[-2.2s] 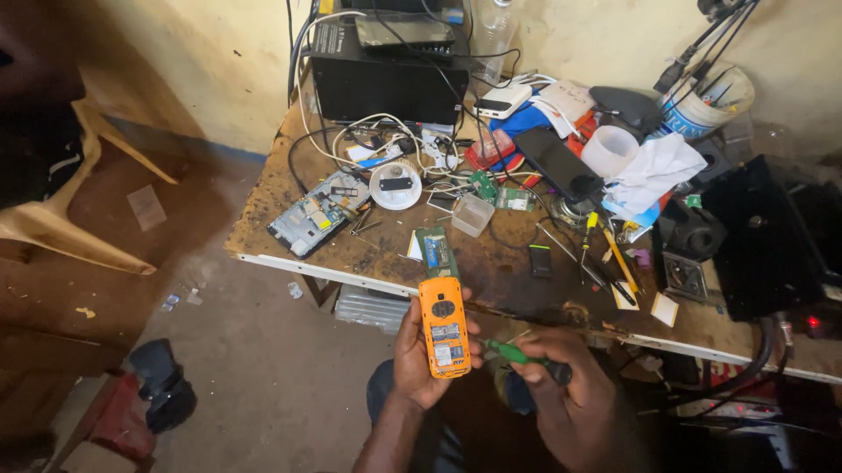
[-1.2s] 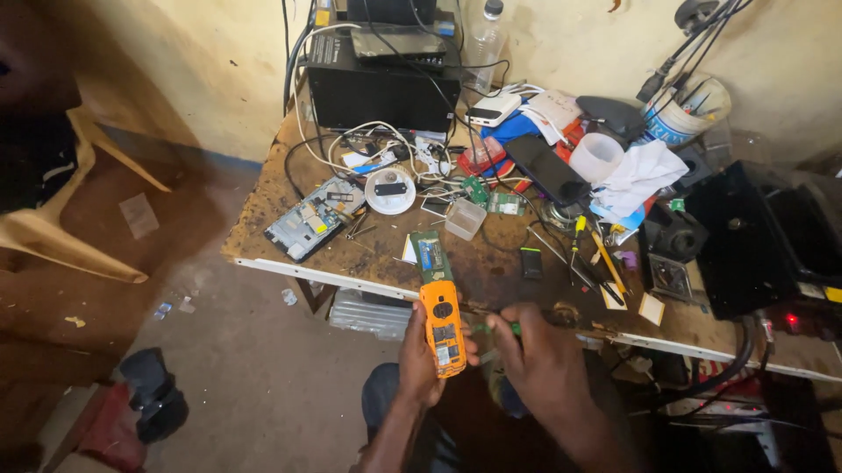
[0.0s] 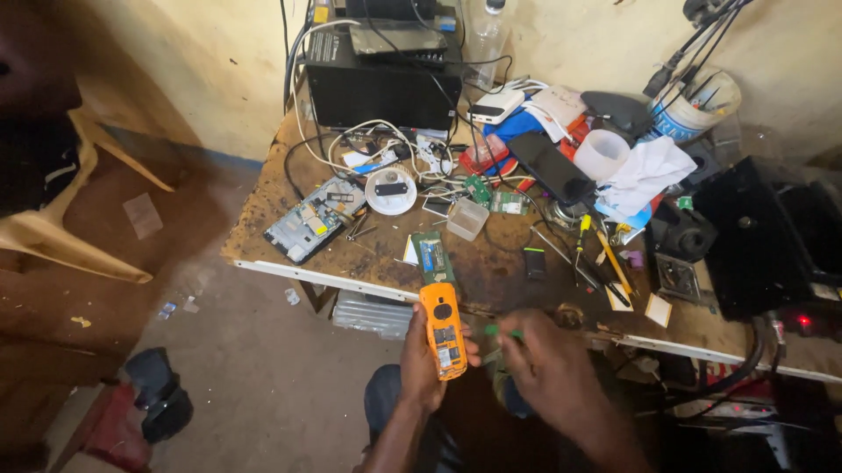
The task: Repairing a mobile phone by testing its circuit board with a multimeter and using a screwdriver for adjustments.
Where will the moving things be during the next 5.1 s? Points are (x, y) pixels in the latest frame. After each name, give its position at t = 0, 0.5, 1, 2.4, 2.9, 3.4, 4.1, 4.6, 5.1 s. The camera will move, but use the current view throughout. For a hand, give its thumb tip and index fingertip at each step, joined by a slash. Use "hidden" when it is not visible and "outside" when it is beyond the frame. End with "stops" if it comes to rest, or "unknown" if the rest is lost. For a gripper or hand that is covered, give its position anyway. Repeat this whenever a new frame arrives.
orange phone body: (443, 331) (442, 330) (428, 323) (435, 324) (434, 324) (435, 325) (438, 325) (435, 326) (430, 326)
green screwdriver: (503, 331) (507, 326) (506, 303) hidden hidden (476, 455) (474, 389) (472, 379) (459, 381)
left hand: (415, 307)/(460, 302) (412, 307)/(458, 301) (395, 303)/(442, 292) (406, 299)/(455, 293) (405, 299)/(452, 292) (405, 299)/(452, 293) (410, 301)/(455, 296) (410, 301)/(453, 298) (405, 301)/(448, 297)
right hand: (505, 341)/(506, 332) (500, 337)/(511, 325) (506, 315)/(511, 305) unknown

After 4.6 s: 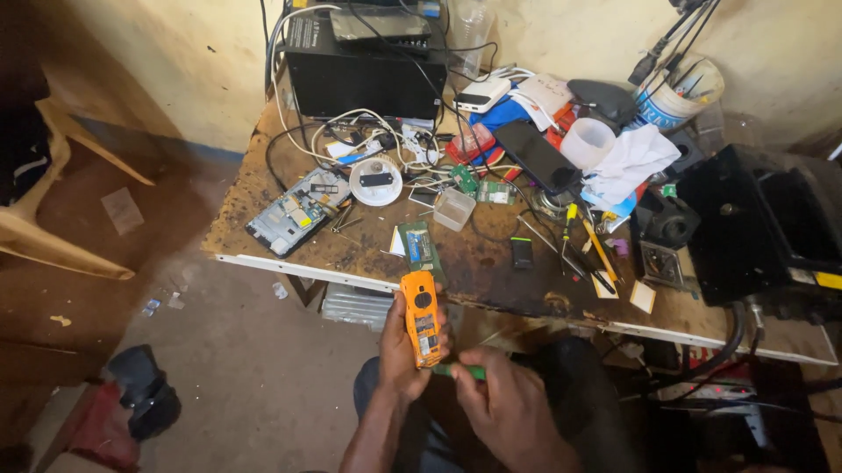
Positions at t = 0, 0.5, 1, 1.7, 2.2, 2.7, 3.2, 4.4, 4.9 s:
green screwdriver: (460, 372) (447, 374) (465, 368) (456, 378) (460, 370) (462, 370) (462, 371) (511, 355) (499, 366)
right hand: (459, 378)/(468, 363) (452, 390)/(451, 368) (453, 378)/(459, 363) (461, 387)/(460, 371) (470, 381)/(465, 369) (462, 383)/(464, 366) (472, 384)/(462, 367) (506, 360)/(523, 343) (496, 369)/(500, 354)

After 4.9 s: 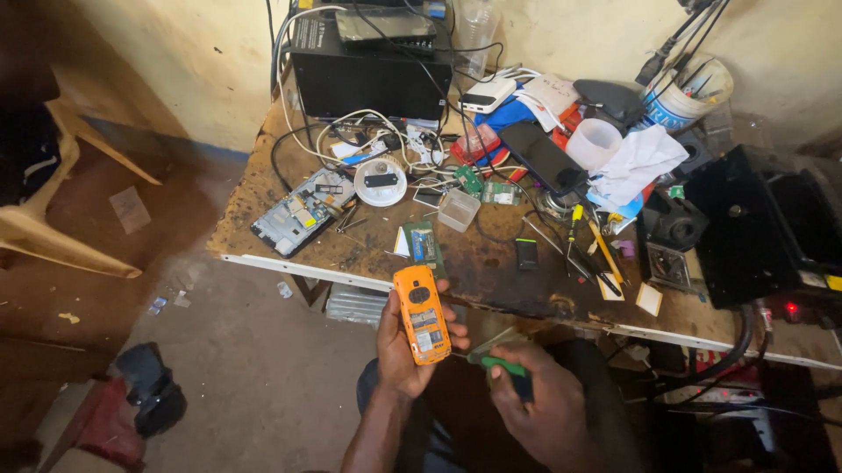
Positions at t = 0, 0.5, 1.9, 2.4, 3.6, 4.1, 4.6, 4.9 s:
orange phone body: (422, 315) (423, 316) (416, 313) (415, 314) (421, 312) (421, 311) (449, 328) (452, 326)
green screwdriver: (501, 365) (492, 357) (491, 349) (485, 355) (453, 300) (507, 316) (481, 370) (481, 368)
left hand: (393, 292)/(448, 285) (394, 295)/(447, 289) (386, 294)/(440, 286) (384, 294)/(438, 286) (391, 289)/(439, 281) (389, 291)/(438, 281) (422, 302)/(444, 322) (439, 304)/(462, 305)
right hand: (497, 368)/(502, 353) (486, 364)/(492, 355) (488, 366)/(497, 344) (486, 367)/(491, 346) (468, 324)/(463, 311) (530, 329)/(535, 321) (461, 371)/(467, 364) (459, 375)/(464, 360)

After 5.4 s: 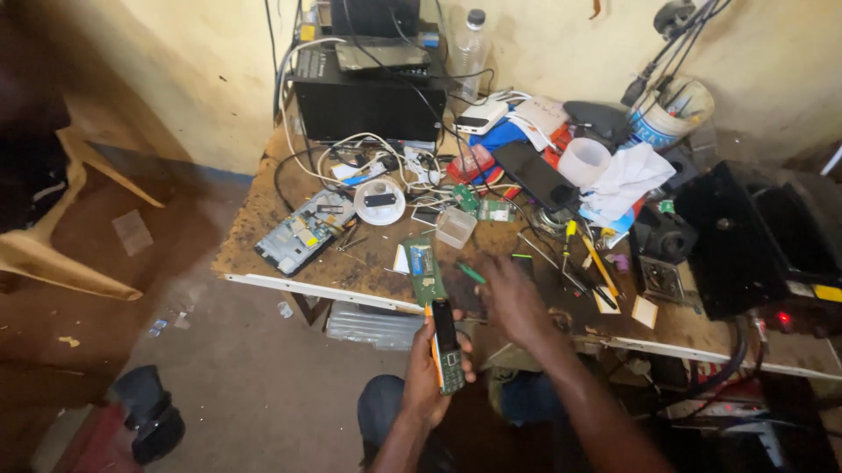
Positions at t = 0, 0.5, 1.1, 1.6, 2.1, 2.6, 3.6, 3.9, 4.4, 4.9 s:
orange phone body: (443, 347) (458, 350) (480, 389) (479, 396) (481, 398) (481, 392) (468, 360) (464, 358) (468, 365) (456, 361)
green screwdriver: (474, 275) (460, 250) stops
metal pry tool: (543, 256) (562, 290) (590, 342) (586, 361) (564, 358) (580, 408) (481, 361) (483, 356) (489, 361) (496, 346)
green phone front cover with keypad: (449, 346) (458, 350) (474, 392) (473, 398) (477, 400) (477, 394) (473, 358) (469, 355) (476, 359) (486, 344)
left hand: (428, 319)/(461, 313) (433, 323)/(476, 317) (484, 383)/(496, 375) (497, 419)/(504, 415) (514, 421)/(513, 417) (513, 409)/(505, 406) (433, 330)/(482, 335) (427, 331)/(480, 334) (429, 329)/(481, 329) (408, 325)/(454, 324)
right hand: (495, 289)/(474, 266) (549, 253)/(558, 254) (588, 344)/(555, 334) (587, 361)/(544, 368) (563, 350)/(535, 369) (551, 397)/(521, 388) (462, 390)/(484, 342) (459, 385)/(482, 344) (464, 384)/(486, 350) (488, 358)/(495, 352)

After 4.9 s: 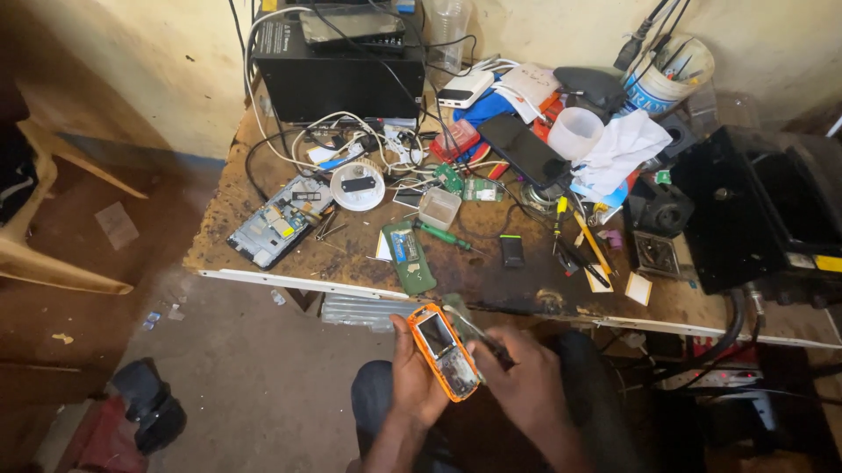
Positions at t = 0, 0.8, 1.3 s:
metal pry tool: (484, 336) (429, 241) (484, 372)
green phone front cover with keypad: (474, 334) (407, 254) (410, 256)
left hand: (393, 317)/(441, 314) (383, 316)/(445, 316) (391, 317)/(456, 324)
right hand: (475, 349)/(483, 342) (423, 243)/(436, 256) (464, 375)/(461, 368)

